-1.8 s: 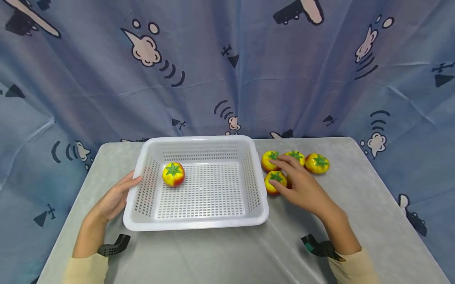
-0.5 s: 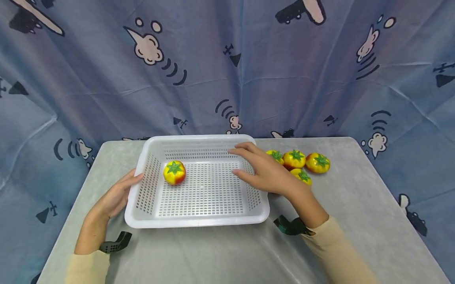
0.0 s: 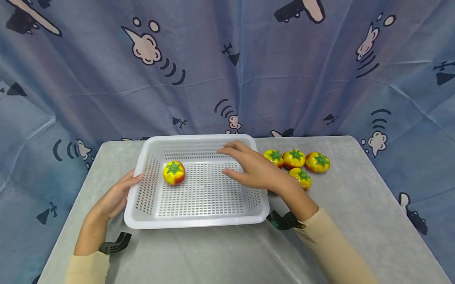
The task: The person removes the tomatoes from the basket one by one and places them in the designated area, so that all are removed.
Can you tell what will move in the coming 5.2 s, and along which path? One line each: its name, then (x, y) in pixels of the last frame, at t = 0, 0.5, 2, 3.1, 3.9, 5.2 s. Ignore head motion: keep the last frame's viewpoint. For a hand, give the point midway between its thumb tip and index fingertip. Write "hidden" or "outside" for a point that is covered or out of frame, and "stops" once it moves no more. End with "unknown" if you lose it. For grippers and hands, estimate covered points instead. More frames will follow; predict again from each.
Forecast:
right hand: (228, 162) (213, 162) (180, 163) (176, 172) stops

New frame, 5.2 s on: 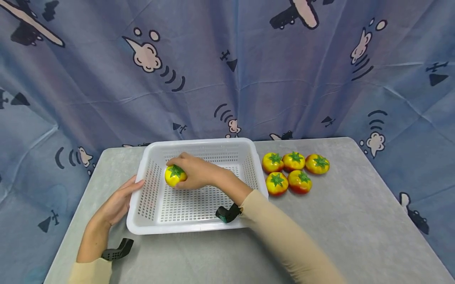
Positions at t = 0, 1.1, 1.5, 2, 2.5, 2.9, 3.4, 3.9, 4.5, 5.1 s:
yellow-red tomato with green stem: (176, 176) (201, 175) (215, 179) (232, 178) (249, 176) (260, 175) (270, 174) (285, 169) (300, 165) (316, 169)
right hand: (180, 176) (205, 176) (219, 181) (236, 181) (253, 179) (264, 177) (275, 176) (289, 170) (305, 165) (320, 168)

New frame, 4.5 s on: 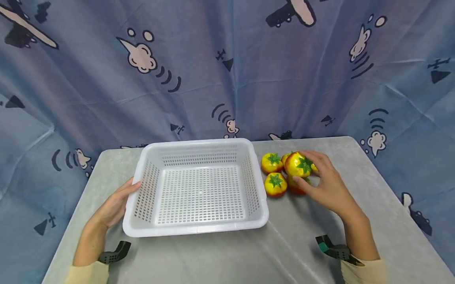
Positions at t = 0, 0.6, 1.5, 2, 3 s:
yellow-red tomato with green stem: (299, 166) (315, 169) (323, 178) (323, 182) (321, 184)
right hand: (303, 166) (319, 168) (328, 177) (326, 180) (324, 181)

